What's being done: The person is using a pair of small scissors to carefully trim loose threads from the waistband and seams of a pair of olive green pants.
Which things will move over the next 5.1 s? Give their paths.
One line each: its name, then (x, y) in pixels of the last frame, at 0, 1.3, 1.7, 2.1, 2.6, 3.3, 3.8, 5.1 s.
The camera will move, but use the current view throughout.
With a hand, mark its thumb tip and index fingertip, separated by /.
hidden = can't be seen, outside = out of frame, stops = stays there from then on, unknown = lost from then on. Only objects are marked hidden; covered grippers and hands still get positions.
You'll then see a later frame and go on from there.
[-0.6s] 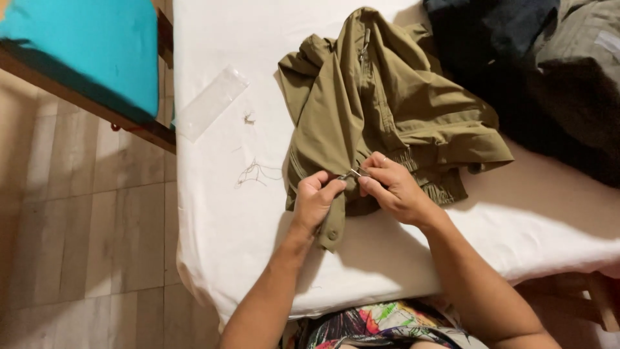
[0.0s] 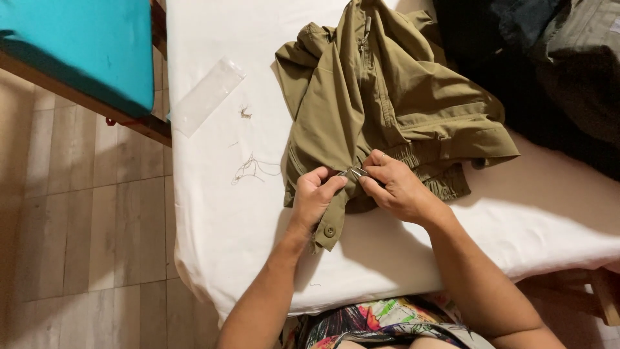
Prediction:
olive green pants: (383, 114) (383, 114) (383, 114) (381, 117) (383, 115) (381, 120) (384, 114) (389, 127)
small black thread snips: (360, 173) (359, 170) (383, 146) (390, 160) (400, 181) (379, 223) outside (406, 264)
clear-handled seam ripper: hidden hidden (349, 173) (334, 183) (328, 184) (336, 188) (324, 203) (323, 194)
left hand: (344, 181)/(345, 183) (345, 182)/(344, 185) (356, 183)/(356, 174) (357, 192)/(348, 190) (343, 200)/(341, 181) (342, 212)/(354, 188) (343, 183)/(335, 188) (381, 254)/(388, 239)
right hand: (363, 177)/(373, 192) (361, 176)/(372, 192) (383, 153)/(380, 174) (379, 168)/(369, 180) (371, 185)/(376, 173) (355, 223)/(356, 220) outside (402, 230)/(372, 226)

